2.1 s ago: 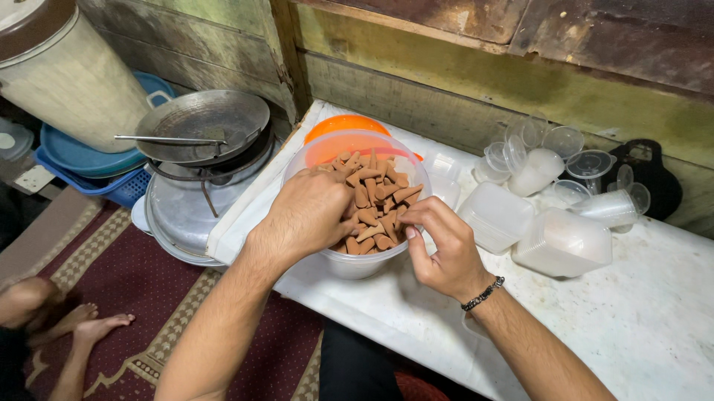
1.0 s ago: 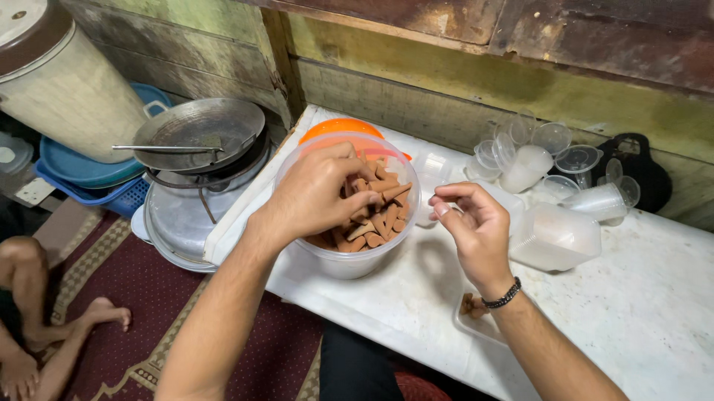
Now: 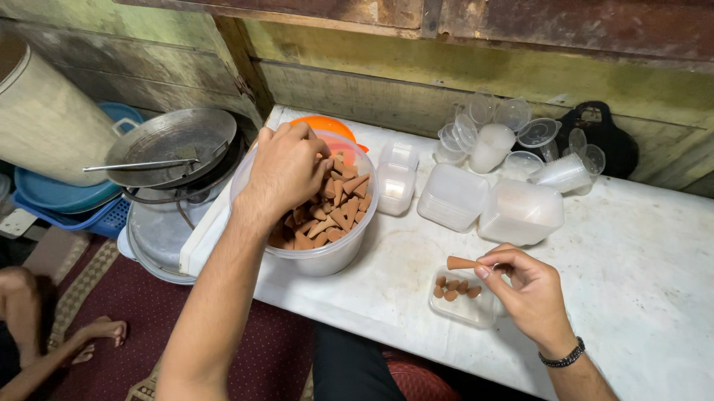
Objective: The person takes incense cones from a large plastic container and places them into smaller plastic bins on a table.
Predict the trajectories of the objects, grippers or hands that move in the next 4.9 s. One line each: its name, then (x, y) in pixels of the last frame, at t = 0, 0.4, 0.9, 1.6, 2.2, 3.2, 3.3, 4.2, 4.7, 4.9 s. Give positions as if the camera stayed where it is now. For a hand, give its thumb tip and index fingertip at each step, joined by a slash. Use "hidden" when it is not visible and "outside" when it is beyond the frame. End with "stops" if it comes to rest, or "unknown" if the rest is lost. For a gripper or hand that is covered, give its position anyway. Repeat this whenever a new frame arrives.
brown incense cone: (461, 263) (455, 265) (454, 266) (473, 304) (465, 297) stops
brown incense cone: hidden hidden (372, 181) (436, 265) (442, 284) (489, 301) (484, 300) stops
left hand: (328, 159)/(324, 158) (321, 163)/(320, 168) (376, 183)/(384, 167) (435, 272)/(438, 259) (443, 295)/(444, 279) (473, 333)/(465, 261) (472, 329)/(462, 262) (469, 324)/(459, 262) (467, 325)/(459, 262) (472, 336)/(455, 255)
right hand: (480, 269)/(479, 265) (474, 271)/(473, 268) (474, 271)/(473, 269) (486, 307)/(482, 305) (475, 303)/(472, 300) (497, 306)/(495, 302) (491, 307)/(490, 302) (487, 307)/(486, 300) (484, 307)/(485, 300) (487, 304)/(487, 291)

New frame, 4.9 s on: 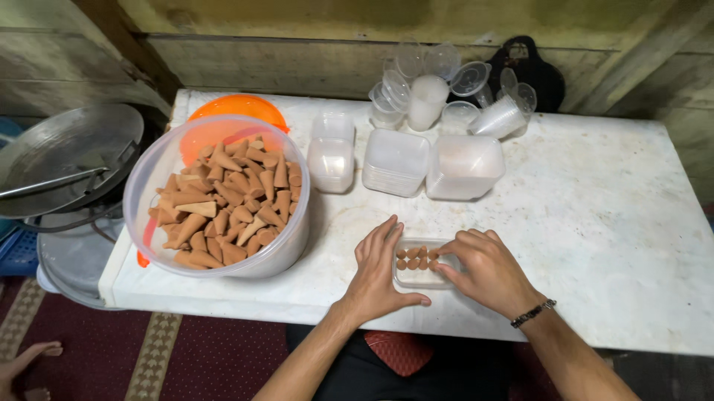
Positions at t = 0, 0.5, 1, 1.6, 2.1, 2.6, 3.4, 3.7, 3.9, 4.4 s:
brown incense cone: hidden hidden hidden hidden hidden hidden hidden (252, 169) (265, 161) (410, 198)
left hand: (430, 304)/(402, 226) (255, 273)/(240, 249) (217, 234)/(211, 221) (226, 215)/(223, 211) (250, 187)/(252, 180) (257, 196)/(254, 181) (270, 202)/(264, 179) (258, 190)/(256, 165) (264, 178)/(261, 152) (269, 171)/(268, 160)
right hand: (440, 268)/(439, 255) (309, 247)/(313, 235) (256, 201)/(254, 204) (262, 200)/(261, 205) (272, 182)/(267, 192) (285, 177)/(283, 186) (297, 171)/(294, 180) (287, 180)/(284, 171) (279, 171)/(277, 159) (422, 201)/(422, 192)

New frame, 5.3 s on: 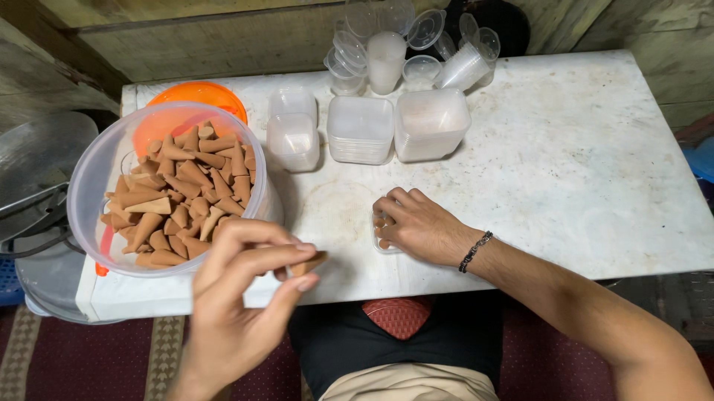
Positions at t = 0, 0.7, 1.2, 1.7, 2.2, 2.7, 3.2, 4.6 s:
brown incense cone: (307, 264) (408, 227) (412, 235) (399, 241) (397, 243) (373, 252) hidden hidden
pale tan incense cone: (151, 206) (151, 206) (151, 206) (151, 206) (151, 206) (151, 206) (151, 206) (120, 193)
left hand: (313, 273)/(310, 251) (409, 237)/(403, 221) (368, 218)/(367, 198) (378, 219)/(380, 202) (376, 219)/(372, 198) (335, 254)/(330, 227) (61, 217)/(59, 184) (125, 205)/(107, 182)
right hand: (381, 240)/(386, 238) (426, 232)/(424, 218) (418, 240)/(415, 237) (402, 242)/(402, 240) (405, 244)/(400, 237) (356, 203)/(346, 190) (196, 257)/(189, 218) (216, 298)/(184, 216)

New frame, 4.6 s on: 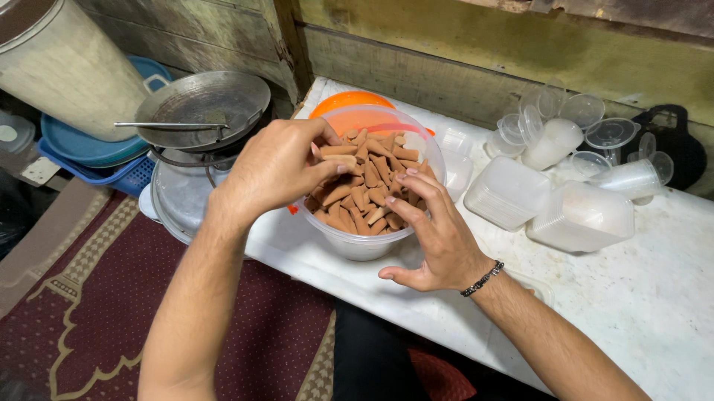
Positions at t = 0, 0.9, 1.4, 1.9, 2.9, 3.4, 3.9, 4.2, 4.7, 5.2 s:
brown incense cone: hidden (360, 152) (386, 168) (400, 163) (553, 307) (522, 316) (516, 316) (522, 317) (508, 316) (508, 316)
brown incense cone: hidden hidden hidden (358, 140) (540, 294) (531, 292) (527, 294) (530, 294) stops
pale tan incense cone: (340, 160) (366, 202) stops
left hand: (343, 171)/(336, 149) (354, 160)/(358, 151) (379, 182)/(385, 168) (352, 154)/(354, 135) (532, 314)/(527, 310) (517, 311)/(514, 308) (512, 304)/(510, 303) (516, 310)/(510, 301) (503, 332)/(527, 285) (502, 328)/(529, 278)
right hand: (371, 275)/(384, 200) (409, 194)/(414, 168) (393, 172)/(399, 159) (411, 167)/(417, 158) (573, 317)/(578, 305) (542, 324)/(541, 318) (529, 321)/(528, 318) (546, 323)/(543, 318) (536, 323)/(535, 318) (528, 322)/(530, 320)

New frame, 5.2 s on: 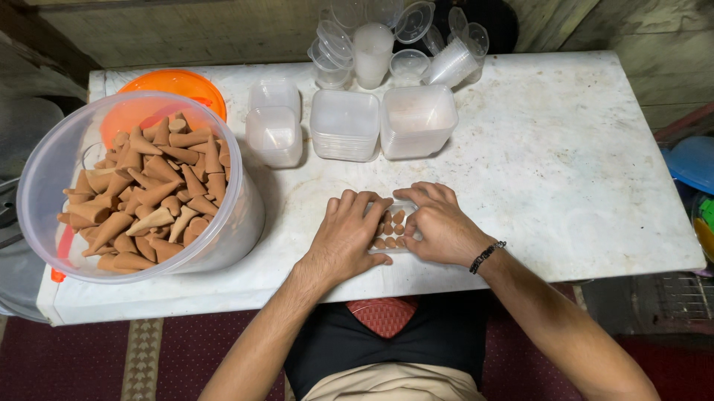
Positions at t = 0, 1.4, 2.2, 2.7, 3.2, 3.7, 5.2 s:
left hand: (384, 262)/(388, 204) (58, 207)/(67, 188) (186, 186)/(176, 184) (151, 174)/(151, 166) (349, 195)/(356, 187) (358, 199)/(366, 192) (355, 210)/(360, 204)
right hand: (405, 244)/(408, 241) (212, 266)/(191, 215) (206, 270)/(186, 214) (243, 236)/(230, 192) (386, 220)/(391, 194) (388, 208)/(392, 192) (382, 226)/(381, 211)

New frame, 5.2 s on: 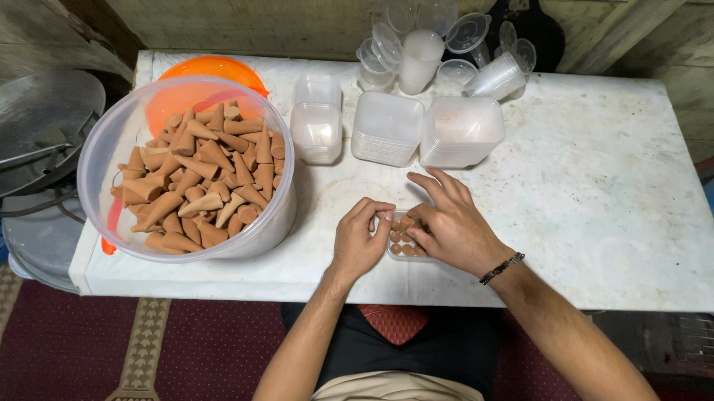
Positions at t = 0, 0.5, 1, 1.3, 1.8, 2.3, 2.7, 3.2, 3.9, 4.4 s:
pale tan incense cone: (202, 204) (202, 204) (202, 204) (202, 204) (198, 205) (341, 226) (430, 228) (421, 231) (400, 230) (401, 234)
left hand: (388, 214)/(393, 209) (354, 229)/(361, 224) (154, 215)/(147, 195) (181, 221)/(176, 192) (178, 215)/(174, 182) (325, 231)/(329, 216) (425, 231)/(421, 217) (381, 217)/(378, 192) (385, 220)/(391, 198) (386, 221)/(391, 198)
right hand: (414, 234)/(414, 218) (366, 226)/(361, 206) (255, 222)/(234, 210) (258, 226)/(239, 211) (265, 222)/(241, 211) (368, 227)/(360, 202) (447, 238)/(445, 222) (429, 236)/(426, 224) (404, 247)/(408, 237) (408, 244)/(410, 235)

